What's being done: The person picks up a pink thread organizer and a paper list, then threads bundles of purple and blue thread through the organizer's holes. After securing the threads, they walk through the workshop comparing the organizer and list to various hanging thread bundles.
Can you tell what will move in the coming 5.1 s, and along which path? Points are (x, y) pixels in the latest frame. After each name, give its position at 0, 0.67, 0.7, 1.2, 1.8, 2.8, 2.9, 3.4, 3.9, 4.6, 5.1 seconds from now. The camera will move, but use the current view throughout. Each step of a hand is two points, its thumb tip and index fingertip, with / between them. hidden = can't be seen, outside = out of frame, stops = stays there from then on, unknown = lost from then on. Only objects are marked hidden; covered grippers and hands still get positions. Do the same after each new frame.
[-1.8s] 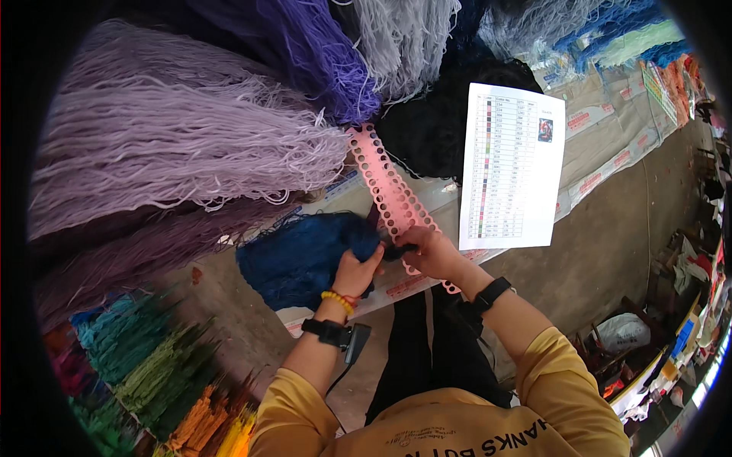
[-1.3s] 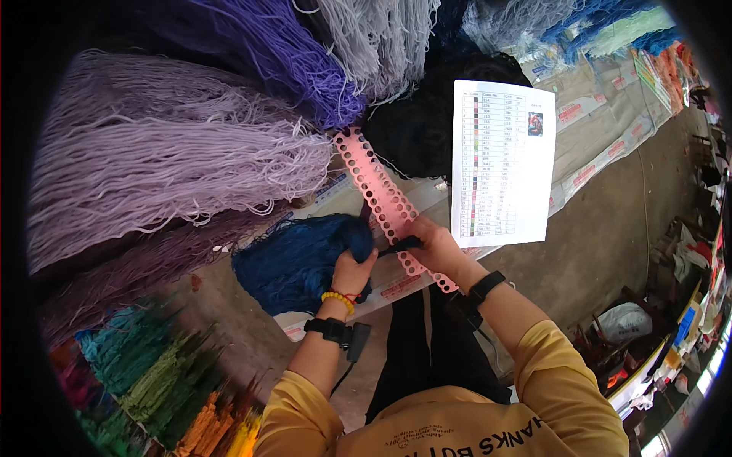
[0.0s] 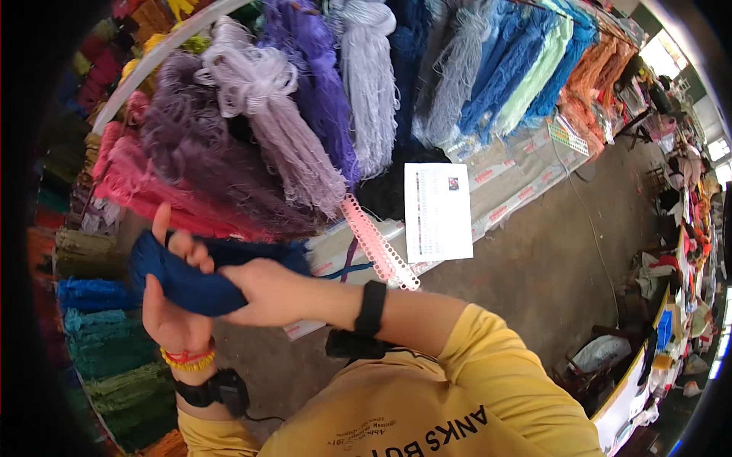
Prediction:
dark blue thread skein: (212, 274) (338, 91) (339, 86) (310, 219) (394, 262) (460, 114) (479, 75) (491, 82) (424, 70) stops
printed paper list: (438, 211) (438, 211) (438, 211) (438, 211) (438, 211) (438, 211) (438, 211) (438, 211) (438, 211) (438, 223) (441, 241)
left hand: (156, 270)/(168, 206) (361, 167)/(423, 99) (366, 165)/(432, 97) (278, 163)/(297, 114) (429, 291)/(442, 259) (463, 60)/(460, 48) (481, 36)/(466, 9) (335, 190)/(335, 181) (339, 252)/(341, 251) (374, 254)/(366, 237) (301, 262)/(293, 266)
right hand: (231, 321)/(221, 285) (363, 254)/(360, 214) (358, 246)/(356, 200) (340, 345)/(345, 323) (441, 251)/(383, 226) (469, 148)/(463, 126) (486, 102)/(479, 89) (487, 92)/(483, 73) (459, 142)/(463, 139) (465, 228)/(469, 226) (458, 240)/(453, 237)

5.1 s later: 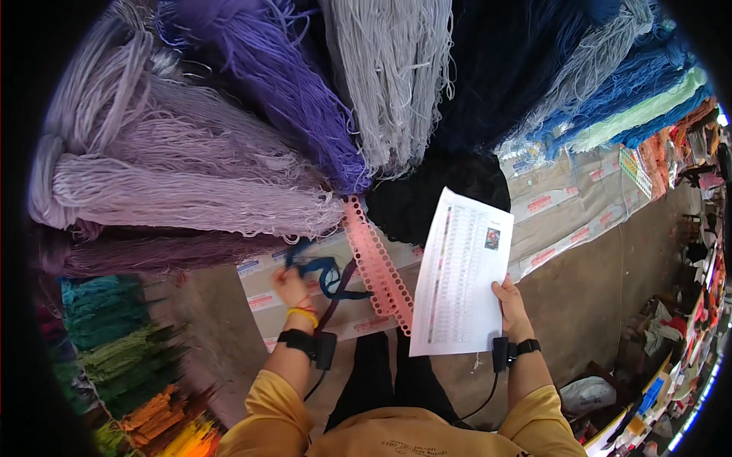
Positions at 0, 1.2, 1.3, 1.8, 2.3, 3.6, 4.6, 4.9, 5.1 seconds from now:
printed paper list: (460, 276) (301, 329) (304, 335) (638, 381) (690, 373) (548, 453) outside (131, 388) (93, 342)
pink organizer with purple and blue threads: (375, 263) (381, 281) (388, 285) (630, 355) (679, 345) (515, 450) (165, 414) (112, 342) (82, 299)
empty pink thread organizer: (391, 280) (398, 306) (418, 309) (624, 392) (661, 381) (577, 422) (146, 395) (103, 323) (77, 279)
left hand: (280, 272)/(271, 274) (292, 335)/(296, 323) (295, 339)/(301, 325) (592, 359)/(601, 343) (683, 329)/(683, 325) outside (182, 446)/(179, 439) (113, 355)/(114, 348) (89, 295)/(91, 288)
right hand: (481, 281)/(476, 274) (400, 303)/(414, 302) (430, 320)/(443, 320) (618, 396)/(615, 399) (655, 384)/(651, 387) (593, 403)/(595, 396) (154, 391)/(155, 385) (114, 324)/(117, 319) (84, 277)/(89, 271)

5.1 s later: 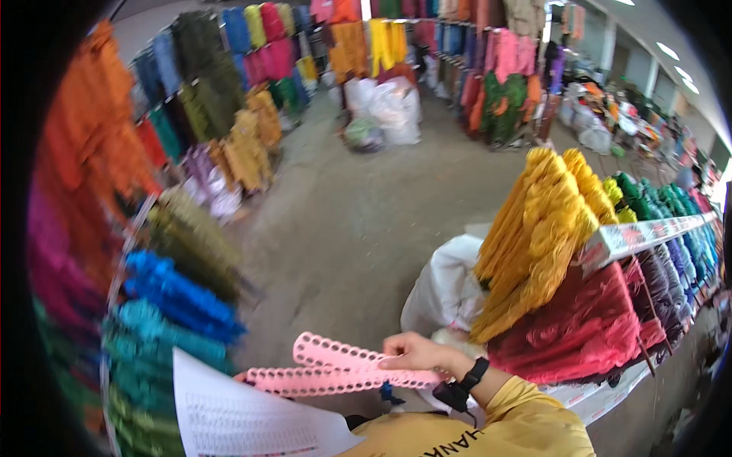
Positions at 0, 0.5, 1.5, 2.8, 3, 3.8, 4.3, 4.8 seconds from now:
printed paper list: (246, 420) (294, 196) (469, 118) (596, 124) (602, 122) (630, 132) (638, 137) (652, 147)
pink organizer with purple and blue threads: (320, 380) (370, 207) (506, 126) (613, 142) (618, 139) (645, 148) (655, 154) (664, 159)
empty pink thread organizer: (366, 362) (406, 217) (521, 135) (618, 148) (623, 144) (650, 152) (659, 157) (667, 162)
left hand: (286, 368)/(293, 361) (353, 196)/(361, 197) (479, 120)/(484, 123) (591, 114)/(591, 115) (596, 115)/(595, 116) (624, 126)/(624, 127) (637, 133)/(636, 133) (649, 140)/(649, 141)
right hand: (382, 366)/(399, 363) (412, 225)/(421, 235) (521, 136)/(524, 143) (618, 147)/(619, 150) (624, 145)/(625, 147) (651, 153)/(651, 154) (659, 157)/(660, 159) (668, 163)/(669, 164)

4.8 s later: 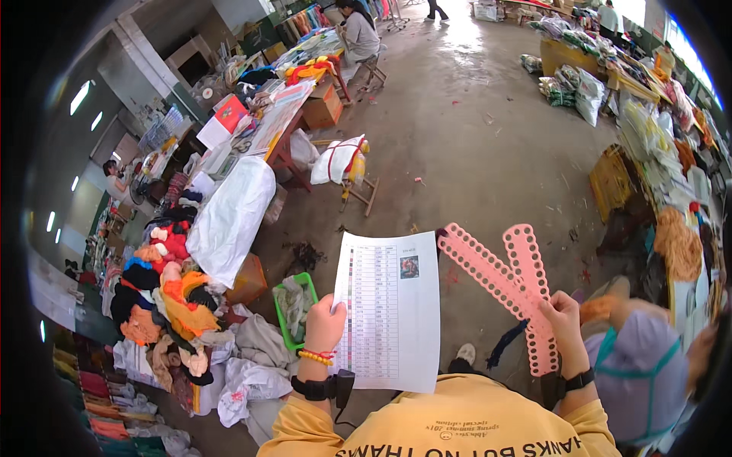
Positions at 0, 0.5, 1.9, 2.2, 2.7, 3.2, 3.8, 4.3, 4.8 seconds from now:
printed paper list: (387, 311) (416, 142) (435, 40) (433, 33) (429, 19) (422, 9) (394, 12) (383, 21) (376, 26)
pink organizer with purple and blue threads: (489, 274) (482, 134) (466, 29) (454, 23) (450, 15) (431, 9) (406, 10) (387, 23) (377, 30)
empty pink thread organizer: (533, 298) (509, 135) (479, 26) (467, 20) (460, 12) (440, 7) (412, 5) (384, 18) (370, 32)
left hand: (341, 306)/(343, 301) (387, 142)/(389, 143) (429, 34)/(427, 36) (427, 30)/(426, 32) (422, 17)/(423, 18) (415, 7)/(415, 8) (396, 12)/(398, 12) (388, 21)/(388, 22) (377, 27)/(378, 28)
right hand: (541, 304)/(550, 312) (518, 148)/(527, 154) (483, 31)/(486, 32) (471, 23)/(473, 24) (464, 14)/(465, 15) (442, 7)/(444, 8) (413, 3)/(414, 4) (384, 16)/(385, 18) (373, 32)/(371, 34)

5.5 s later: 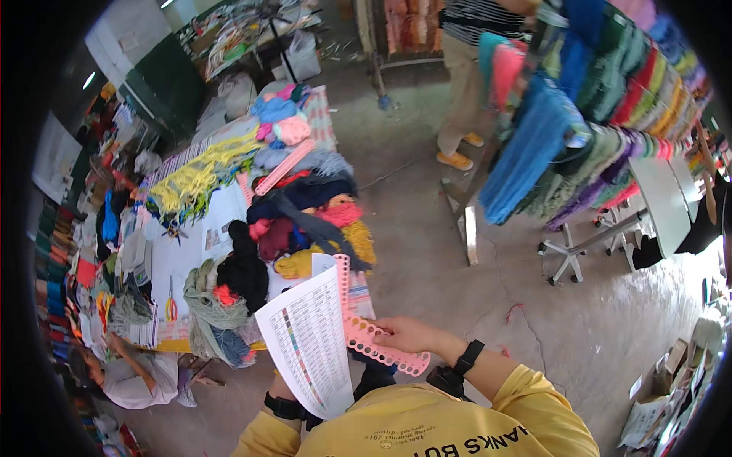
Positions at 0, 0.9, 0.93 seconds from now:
printed paper list: (309, 340) (568, 251) (582, 245)
pink organizer with purple and blue threads: (368, 339) (629, 328) (634, 327)
left hand: (311, 364)/(316, 361) (566, 244)/(558, 242) (576, 240)/(569, 238)
right hand: (375, 344)/(371, 332) (633, 340)/(628, 338) (638, 338)/(633, 336)

